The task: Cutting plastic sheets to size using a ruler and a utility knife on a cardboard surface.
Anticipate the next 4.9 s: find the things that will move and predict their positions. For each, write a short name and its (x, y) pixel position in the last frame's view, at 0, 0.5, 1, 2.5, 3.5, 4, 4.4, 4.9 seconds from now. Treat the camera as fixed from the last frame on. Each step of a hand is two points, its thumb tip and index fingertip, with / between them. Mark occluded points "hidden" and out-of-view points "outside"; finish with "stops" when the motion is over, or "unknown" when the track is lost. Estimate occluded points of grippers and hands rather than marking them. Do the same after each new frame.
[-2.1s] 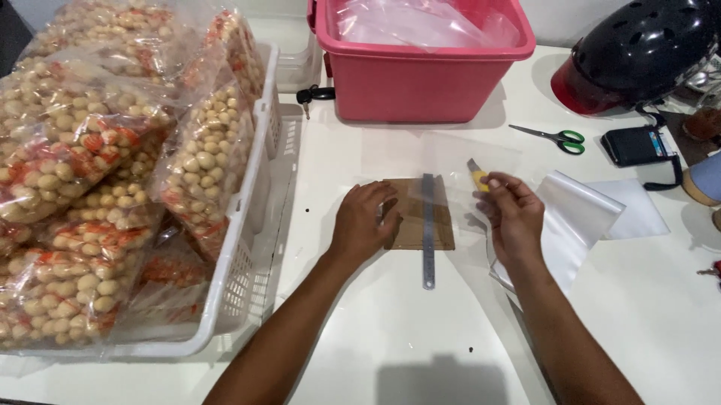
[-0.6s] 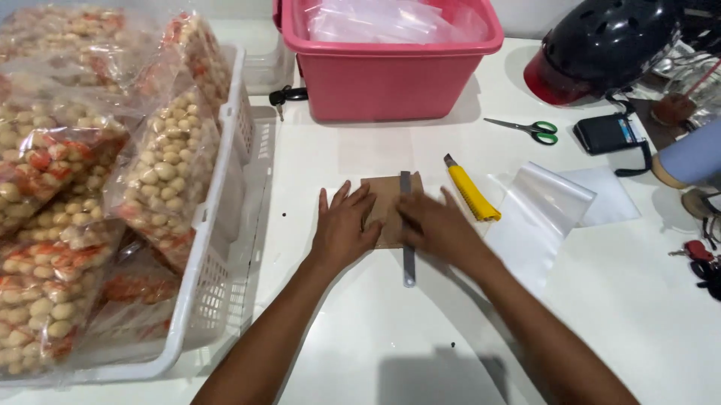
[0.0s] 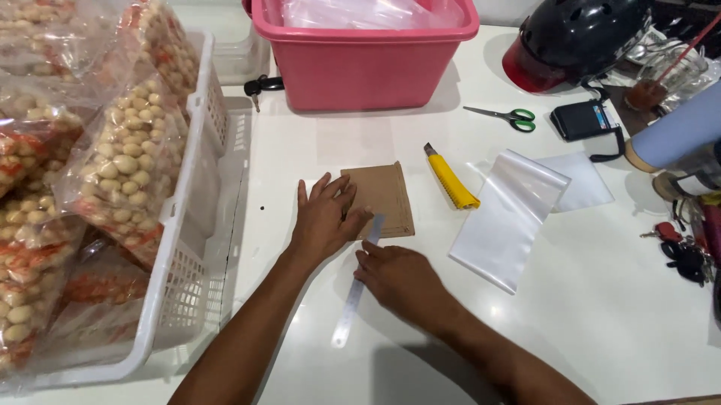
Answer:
yellow utility knife: (451, 179) (448, 177) (411, 149) stops
steel ruler: (358, 281) (353, 299) stops
folded stack of plastic sheeting: (510, 219) (510, 219) (510, 219) (477, 231) (574, 176) (573, 186) stops
left hand: (366, 206)/(356, 187) (384, 231)/(358, 186) (383, 233)/(356, 185) (368, 212)/(358, 182) (323, 209)/(349, 186) (351, 203)/(351, 191) (371, 214)/(363, 208) (381, 224)/(387, 210)
right hand: (359, 273)/(358, 255) (446, 204)/(463, 178) (432, 203)/(457, 171) (486, 194)/(497, 190) (623, 183)/(634, 192) (638, 183)/(640, 202) (501, 181)/(512, 153) (430, 219)/(425, 194)

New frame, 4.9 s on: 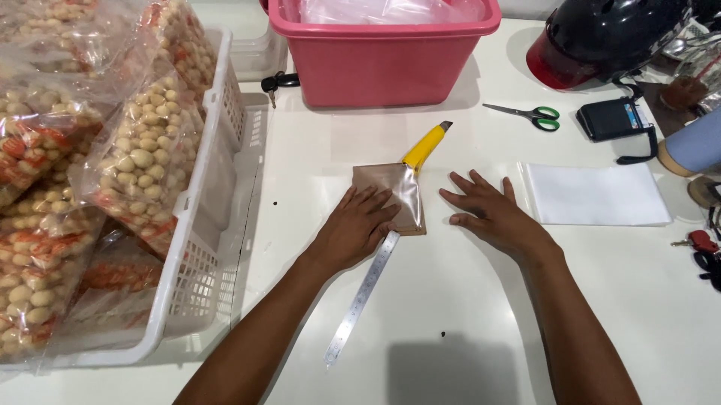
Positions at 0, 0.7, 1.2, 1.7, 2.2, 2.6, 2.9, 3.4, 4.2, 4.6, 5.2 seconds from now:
yellow utility knife: (426, 145) (427, 142) (456, 133) stops
steel ruler: (362, 298) (362, 298) (362, 298) (362, 298) (362, 298) (357, 302) (381, 300) (413, 197) (406, 207) stops
left hand: (393, 222)/(400, 209) (393, 224)/(400, 210) (393, 222)/(398, 208) (388, 223)/(395, 205) (386, 226)/(392, 203) (382, 226)/(392, 204) (383, 226)/(391, 204) (386, 226)/(393, 202) (402, 200)/(404, 186) (407, 211)/(408, 183) (410, 215)/(405, 185)
right hand: (444, 219)/(439, 193) (402, 198)/(394, 167) (409, 211)/(403, 177) (402, 217)/(406, 185) (393, 224)/(403, 185) (375, 275)/(366, 264) (402, 280)/(398, 273) (415, 218)/(416, 189) (400, 227)/(400, 202) (405, 226)/(406, 200) (431, 211)/(440, 179)

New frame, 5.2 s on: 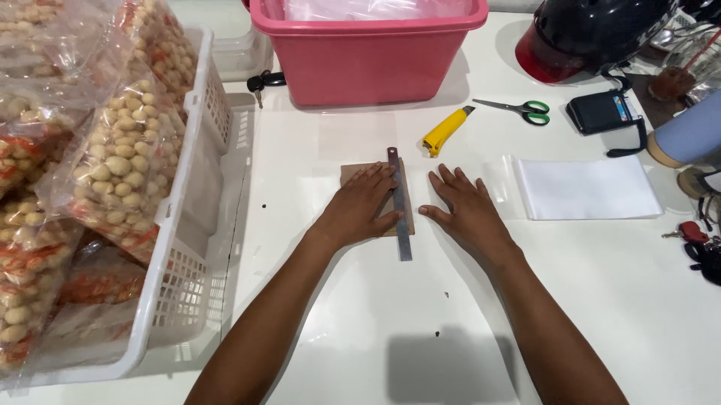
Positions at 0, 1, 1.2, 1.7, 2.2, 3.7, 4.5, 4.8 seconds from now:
yellow utility knife: (447, 129) (447, 129) (447, 128) (432, 172) (417, 200) (420, 204) (411, 197) (410, 197)
left hand: (401, 214)/(396, 184) (402, 222)/(395, 188) (402, 226)/(393, 188) (408, 231)/(394, 188) (406, 232)/(396, 188) (403, 238)/(391, 187) stops
right hand: (422, 210)/(431, 176) (434, 155)/(452, 124) (432, 125)/(446, 116) (431, 178)/(432, 144) (420, 200)/(411, 172) (422, 206)/(414, 175) (415, 193)/(407, 166) (409, 195)/(400, 167)

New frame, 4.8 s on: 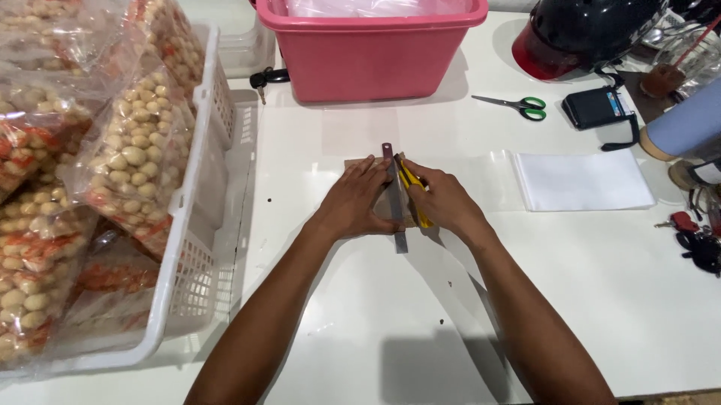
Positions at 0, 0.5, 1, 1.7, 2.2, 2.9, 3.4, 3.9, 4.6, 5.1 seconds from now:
yellow utility knife: (415, 191) (434, 249) (410, 191) (445, 194) (429, 161) (439, 153) (414, 181) (407, 189) (420, 186) (405, 183)
right hand: (413, 189)/(404, 162) (439, 260)/(423, 226) (409, 186)/(404, 163) (453, 228)/(424, 207) (407, 186)/(410, 166) (432, 172)/(423, 150) (415, 189)/(407, 162) (408, 188)/(400, 165) (429, 199)/(421, 170) (406, 188)/(403, 165)

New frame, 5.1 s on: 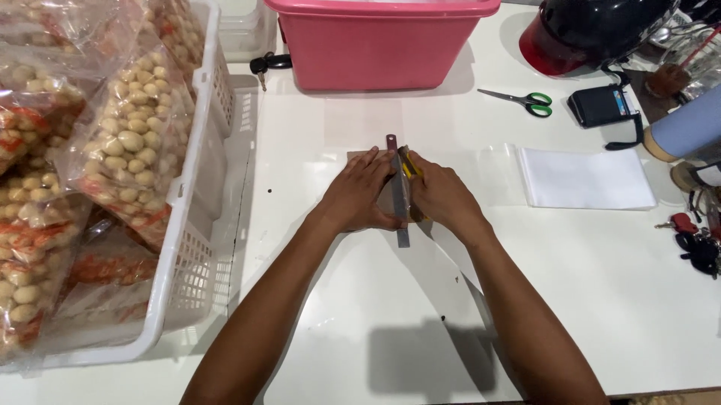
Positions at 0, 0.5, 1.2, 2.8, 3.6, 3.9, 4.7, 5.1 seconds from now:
yellow utility knife: (412, 174) (446, 231) (472, 150) (474, 168) stops
clear plastic sheet: (377, 185) (377, 185) (377, 185) (370, 174) (378, 152) (392, 156) (396, 176) (391, 161)
left hand: (405, 230)/(392, 175) (404, 227)/(392, 174) (401, 226)/(393, 160) (365, 171)/(353, 162) (357, 142)/(353, 148) (374, 153)/(368, 158) (391, 160)/(364, 138) (362, 172)/(355, 157)
right hand: (413, 180)/(409, 156) (460, 246)/(434, 211) (442, 174)/(453, 153) outside unknown

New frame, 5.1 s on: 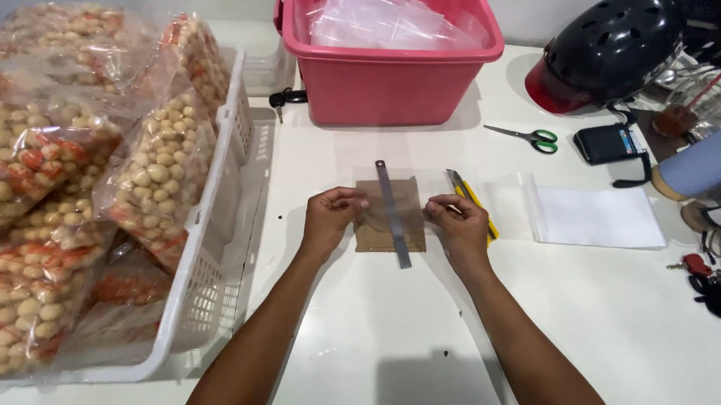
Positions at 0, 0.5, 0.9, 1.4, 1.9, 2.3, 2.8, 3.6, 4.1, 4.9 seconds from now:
clear plastic sheet: (392, 200) (392, 213) (396, 205) (395, 219) (399, 226) (397, 213) (400, 213) (401, 200) (388, 214) (398, 215)
left hand: (368, 204)/(362, 189) (372, 202)/(365, 196) (374, 201)/(368, 199) (387, 224)/(384, 204) (384, 221)/(381, 209) (370, 199)/(381, 200) (373, 198)/(373, 212) (352, 185)/(362, 197) (352, 189)/(355, 181) (362, 206)/(355, 184)
right hand: (427, 204)/(432, 200) (426, 204)/(429, 199) (431, 200)/(430, 195) (404, 219)/(413, 211) (405, 220)/(410, 212) (416, 211)/(439, 213) (423, 204)/(442, 199) (442, 199)/(435, 208) (409, 244)/(410, 238) (449, 214)/(415, 206)

